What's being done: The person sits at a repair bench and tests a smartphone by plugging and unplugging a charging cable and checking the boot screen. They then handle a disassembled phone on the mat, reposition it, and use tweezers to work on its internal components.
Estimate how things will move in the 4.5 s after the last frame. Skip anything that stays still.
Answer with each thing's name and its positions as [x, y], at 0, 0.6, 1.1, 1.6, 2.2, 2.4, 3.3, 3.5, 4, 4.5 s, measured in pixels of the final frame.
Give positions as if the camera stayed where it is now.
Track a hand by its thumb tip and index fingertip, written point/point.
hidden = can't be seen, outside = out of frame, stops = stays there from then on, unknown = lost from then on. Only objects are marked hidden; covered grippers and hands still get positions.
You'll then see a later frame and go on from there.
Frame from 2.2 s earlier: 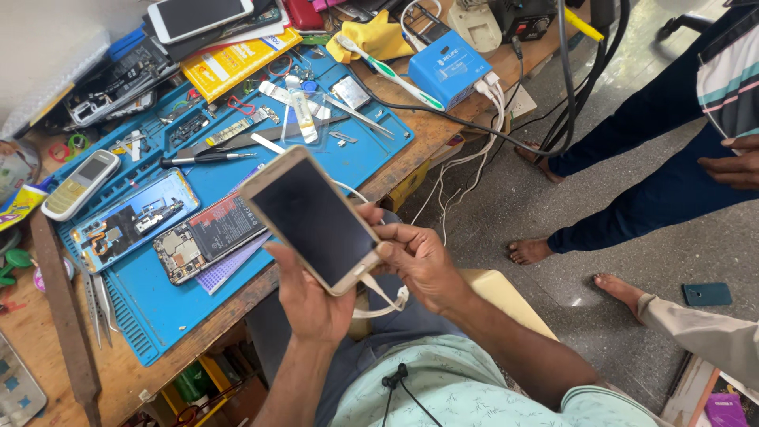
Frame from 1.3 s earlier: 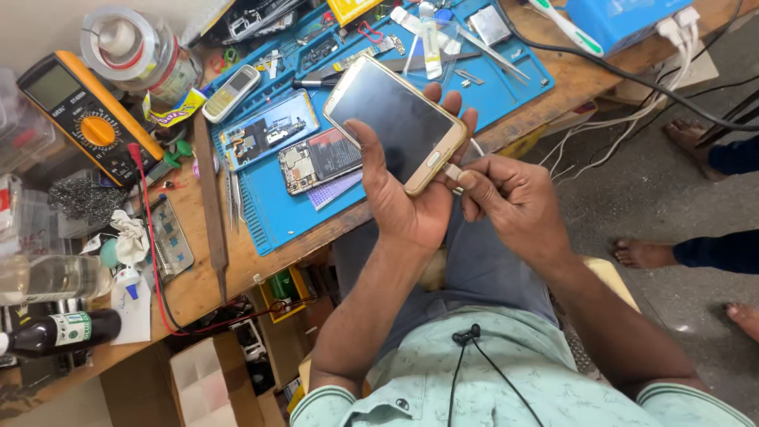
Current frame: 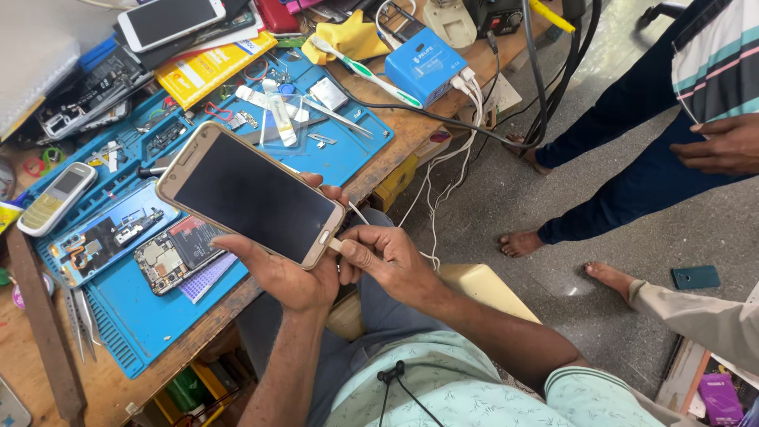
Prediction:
gold smartphone: [251, 196] [262, 184] [278, 174] [271, 170] [269, 173] [276, 179] [282, 177] [282, 179] [275, 177] [276, 175]
white multi-connector charging cable: [340, 248] [373, 260] [362, 254] [358, 255] [352, 256] [351, 257] [357, 260] stops
left hand: [215, 246]/[277, 174] [224, 229]/[293, 169] [230, 201]/[310, 157] [228, 201]/[309, 162] [228, 211]/[318, 172] [229, 212]/[319, 169] [236, 213]/[328, 170] [234, 212]/[332, 171] [233, 215]/[331, 179] [237, 217]/[330, 172]
right hand: [344, 246]/[334, 258] [363, 234]/[350, 236] [380, 211]/[366, 209] [374, 216]/[363, 210] [341, 236]/[342, 249] [343, 236]/[343, 250] [350, 236]/[347, 247] stops

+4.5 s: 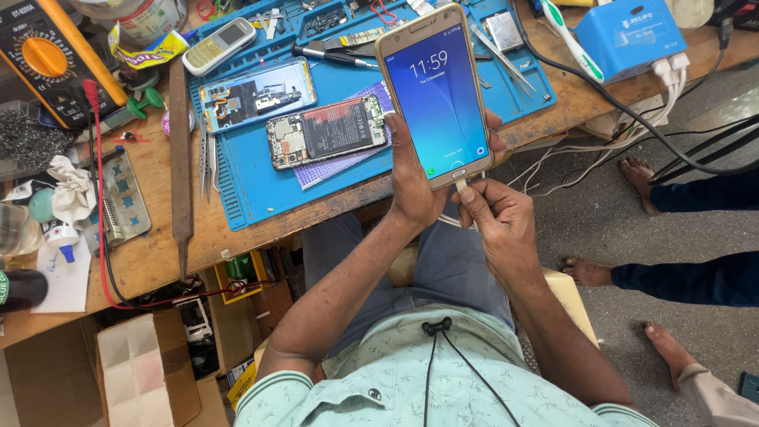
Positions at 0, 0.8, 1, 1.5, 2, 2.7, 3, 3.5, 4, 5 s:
white multi-connector charging cable: [458, 217] [458, 214] [458, 214] [467, 212] [465, 211] [461, 212] [461, 211] [456, 210] [459, 214] [456, 194]
left hand: [384, 124]/[482, 115] [382, 117]/[478, 114] [383, 118]/[475, 112] [378, 108]/[468, 102] [378, 107]/[468, 103] [377, 115]/[471, 106] [378, 117]/[467, 107] [374, 116]/[463, 110] [378, 117]/[465, 107] [374, 113]/[459, 92]
right hand: [464, 191]/[455, 202] [459, 188]/[449, 197] [459, 188]/[449, 197] [481, 176]/[455, 177] [467, 181]/[449, 188] [458, 180]/[446, 189] stops

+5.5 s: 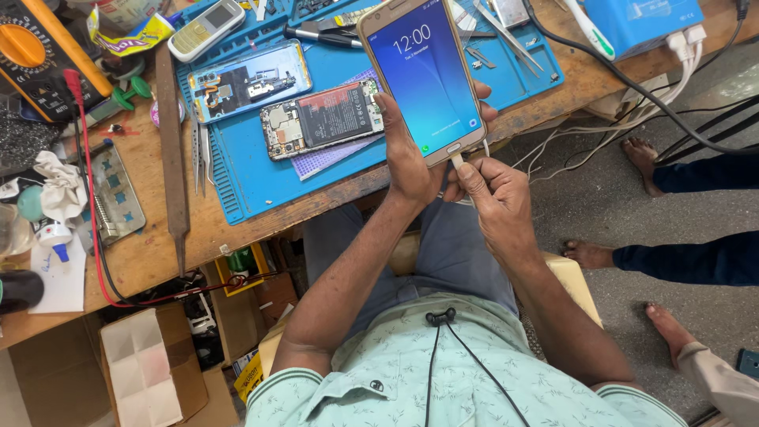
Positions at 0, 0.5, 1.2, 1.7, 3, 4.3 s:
gold smartphone: [422, 81] [422, 77] [423, 82] [425, 74] [428, 78] [299, 14]
white multi-connector charging cable: [464, 196] [464, 199] [472, 200] [472, 199] [473, 202] [460, 223]
left hand: [378, 103]/[465, 78] [379, 104]/[465, 81] [381, 105]/[465, 81] [376, 97]/[462, 72] [380, 94]/[466, 75] [244, 46]/outside
right hand: [463, 167]/[450, 179] [463, 168]/[451, 179] [477, 165]/[455, 182] [681, 212]/[540, 190] [558, 161]/[464, 177] [458, 198]/[456, 205]

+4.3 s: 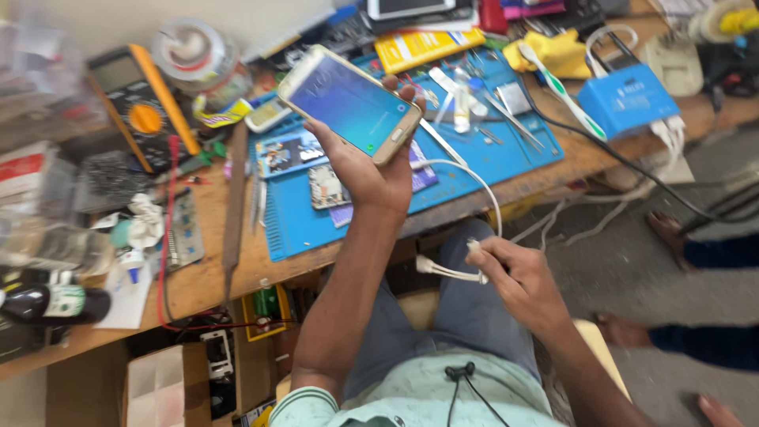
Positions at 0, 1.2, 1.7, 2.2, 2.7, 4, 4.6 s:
gold smartphone: [350, 104] [448, 194] [191, 226] [193, 214] stops
disassembled black phone with exposed battery: [333, 185] [333, 185] [333, 185] [333, 185] [345, 183] [354, 141] [355, 166]
white multi-connector charging cable: [474, 275] [504, 260] [502, 256] [502, 256] [502, 256] hidden hidden
white single charging cable: [489, 192] [489, 192] [489, 192] [489, 192] [489, 192] [443, 264] [431, 273]
left hand: [306, 124]/[365, 79] [405, 195]/[464, 168] [142, 228]/[184, 206] [176, 212]/[167, 188] [296, 229]/[268, 187] [370, 147]/[356, 121] [368, 168]/[362, 145]
right hand: [473, 252]/[472, 260] [522, 241]/[506, 233] [534, 208]/[544, 206] [566, 216]/[567, 207] [389, 200]/[373, 154] [403, 169]/[405, 163] [400, 153]/[398, 149]

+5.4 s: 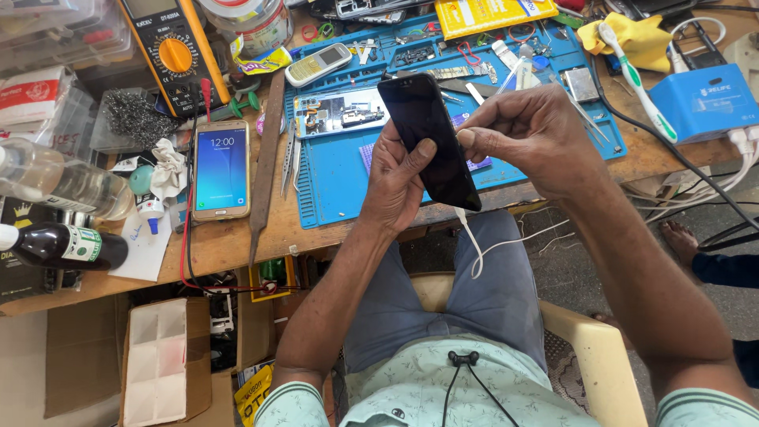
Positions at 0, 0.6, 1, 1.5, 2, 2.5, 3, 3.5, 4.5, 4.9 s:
disassembled black phone with exposed battery: [429, 142] [431, 114] [449, 108] [437, 117] [400, 176] [383, 189] [401, 168] [401, 163] [404, 160] [400, 154]
left hand: [431, 145]/[427, 117] [426, 133]/[422, 100] [445, 168]/[444, 158] [439, 159]/[426, 120] [372, 177]/[379, 128] [352, 187]/[359, 147] [375, 157]/[372, 124] [383, 151]/[379, 120] [387, 140]/[390, 126] [375, 130]/[384, 105]
right hand: [465, 139]/[461, 132] [465, 159]/[466, 139] [470, 163]/[470, 144] [456, 184]/[464, 165] [445, 213]/[446, 195] [433, 237]/[431, 207] [422, 164]/[419, 154] [418, 157]/[413, 151] [419, 152]/[415, 152] [411, 147]/[405, 142]

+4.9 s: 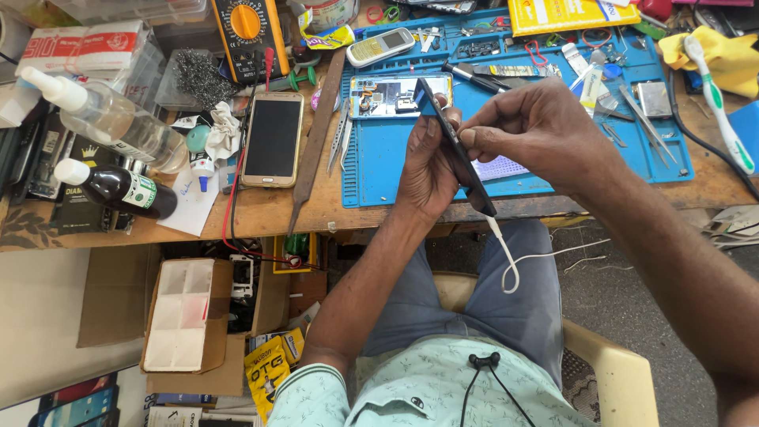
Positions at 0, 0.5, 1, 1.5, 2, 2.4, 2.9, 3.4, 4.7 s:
disassembled black phone with exposed battery: [455, 147] [457, 148] [459, 148] [462, 152] [462, 156] [464, 157] [466, 161] [463, 154] [468, 151]
left hand: [433, 120]/[445, 95] [437, 119]/[447, 111] [441, 126]/[450, 112] [447, 129]/[451, 112] [450, 132]/[453, 111] [453, 131]/[456, 106] [454, 137]/[457, 110] [449, 132]/[456, 120] [457, 130]/[458, 113]
right hand: [468, 141]/[462, 135] [469, 138]/[463, 135] [471, 139]/[471, 141] [475, 133]/[472, 134] [470, 132]/[470, 135] [471, 119]/[470, 124] [476, 124]/[475, 130] [482, 144]/[476, 141] [498, 151]/[491, 141]

